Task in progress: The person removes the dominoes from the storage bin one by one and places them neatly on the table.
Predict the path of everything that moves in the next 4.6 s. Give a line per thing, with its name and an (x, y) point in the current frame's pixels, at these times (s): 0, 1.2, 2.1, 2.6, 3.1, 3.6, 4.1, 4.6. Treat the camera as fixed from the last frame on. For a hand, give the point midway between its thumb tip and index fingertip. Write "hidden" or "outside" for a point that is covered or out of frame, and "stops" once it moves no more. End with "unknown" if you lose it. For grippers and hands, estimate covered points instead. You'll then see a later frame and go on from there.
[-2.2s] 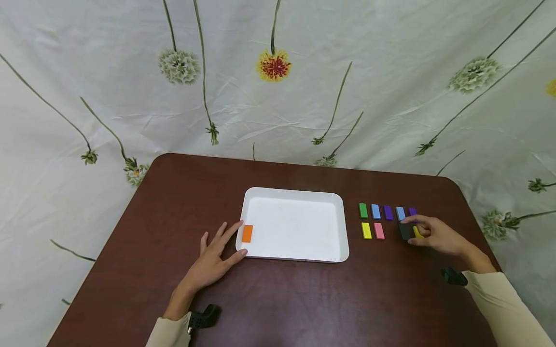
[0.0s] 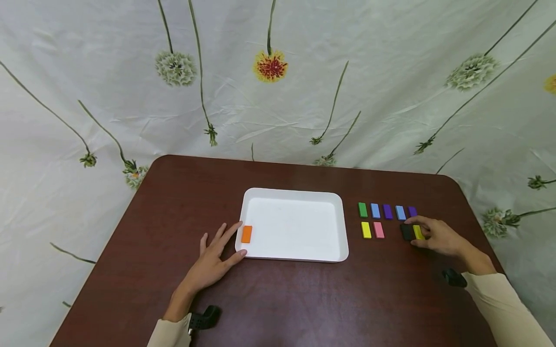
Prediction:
orange domino: (247, 234) (247, 234) (247, 234) (247, 234) (246, 233) (247, 233) (249, 229) (256, 221)
right hand: (395, 232) (321, 215) (250, 225) (236, 231) (237, 233) (238, 233) (240, 229) (247, 222)

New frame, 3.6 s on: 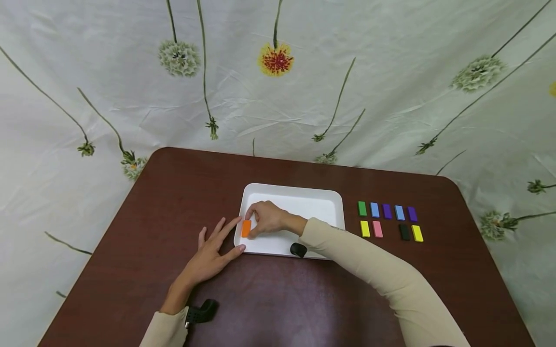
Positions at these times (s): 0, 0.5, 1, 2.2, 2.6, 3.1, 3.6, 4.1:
orange domino: (246, 228) (249, 225) (256, 217) (352, 197) (372, 205) (391, 223) (391, 229) hidden
right hand: (237, 229) (239, 224) (247, 218) (341, 198) (361, 206) (379, 222) (381, 229) unknown

